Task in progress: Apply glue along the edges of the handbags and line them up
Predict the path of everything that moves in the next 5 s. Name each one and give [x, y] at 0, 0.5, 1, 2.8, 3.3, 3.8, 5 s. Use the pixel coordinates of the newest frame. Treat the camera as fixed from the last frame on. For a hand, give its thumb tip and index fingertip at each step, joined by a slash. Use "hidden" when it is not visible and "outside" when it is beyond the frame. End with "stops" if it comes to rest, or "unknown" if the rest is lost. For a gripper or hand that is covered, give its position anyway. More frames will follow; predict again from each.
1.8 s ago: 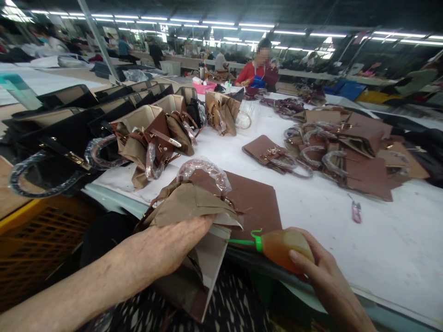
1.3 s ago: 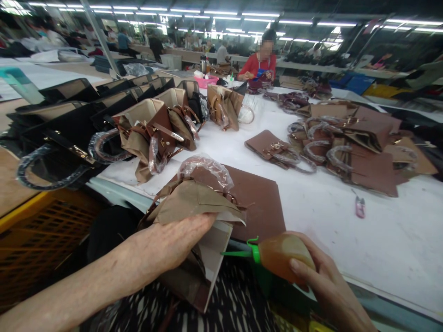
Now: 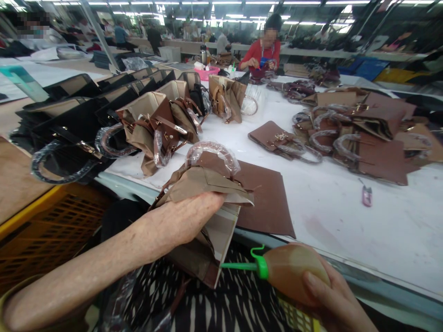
amber glue bottle with green nozzle: [294, 274] [295, 279] [290, 241] hidden [342, 112] [296, 105] [303, 100]
brown handbag with tan lining: [201, 227] [200, 227] [199, 221] hidden hidden hidden [220, 172]
left hand: [201, 211]/[226, 197] [201, 213]/[226, 200] [204, 201]/[230, 188] unknown
right hand: [305, 268]/[288, 245] [305, 273]/[289, 248] [290, 245]/[294, 225] unknown

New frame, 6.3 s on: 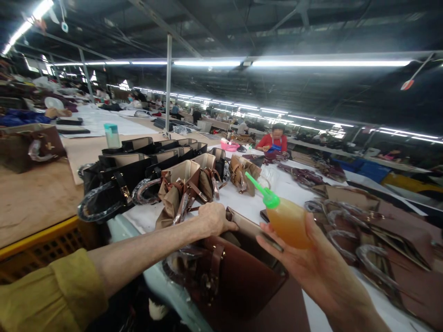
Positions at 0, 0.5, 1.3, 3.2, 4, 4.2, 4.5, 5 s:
amber glue bottle with green nozzle: [289, 223] [291, 226] [324, 245] [341, 310] [329, 308] [325, 313] [323, 297] [318, 324]
brown handbag with tan lining: [237, 266] [238, 265] [246, 261] [201, 297] [198, 300] stops
left hand: [236, 230]/[223, 223] [229, 229]/[228, 223] [243, 207]/[245, 201] [244, 266]/[241, 256] [239, 262]/[236, 255] stops
right hand: [306, 212]/[279, 207] [308, 213]/[283, 207] [345, 235]/[312, 230] [344, 326]/[347, 285] [330, 319]/[331, 282] [326, 325]/[328, 288] [324, 307]/[328, 276] outside/[320, 298]

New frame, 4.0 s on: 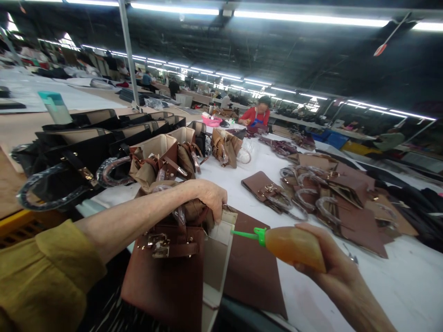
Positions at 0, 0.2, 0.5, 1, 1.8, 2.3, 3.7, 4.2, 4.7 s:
amber glue bottle with green nozzle: [292, 247] [289, 252] [288, 240] [283, 260] [273, 294] [295, 281] [262, 259] [265, 270] [264, 278]
brown handbag with tan lining: [179, 263] [179, 264] [178, 264] [179, 262] [181, 264] [190, 241] [186, 253] [180, 264] [177, 272]
left hand: [218, 225]/[216, 220] [218, 224]/[216, 220] [219, 224]/[216, 219] [217, 223]/[216, 219] [217, 225]/[215, 221] [227, 205]/[225, 203] [210, 240]/[217, 230] [206, 252]/[212, 241] [204, 261]/[210, 247]
right hand: [292, 255]/[296, 228] [289, 260]/[293, 233] [288, 248]/[294, 224] [284, 270]/[286, 241] [280, 310]/[272, 270] [301, 279]/[290, 259] [264, 262]/[268, 248] [267, 269]/[267, 258] [266, 275]/[265, 263]

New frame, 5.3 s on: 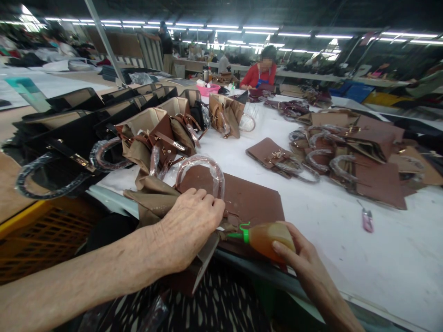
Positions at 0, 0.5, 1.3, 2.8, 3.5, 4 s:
amber glue bottle with green nozzle: [271, 242] [273, 250] [273, 275] [274, 287] [271, 292] [279, 289]
right hand: [272, 238]/[272, 229] [276, 247]/[274, 235] [277, 272]/[271, 251] [278, 277]/[268, 264] [275, 283]/[267, 267] [276, 290]/[276, 258]

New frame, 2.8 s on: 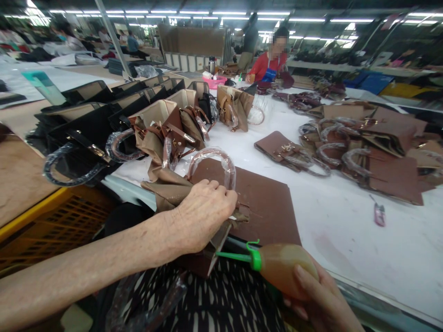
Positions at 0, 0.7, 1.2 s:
right hand: [291, 261]/[280, 251] [289, 265]/[278, 253] [290, 272]/[289, 245]

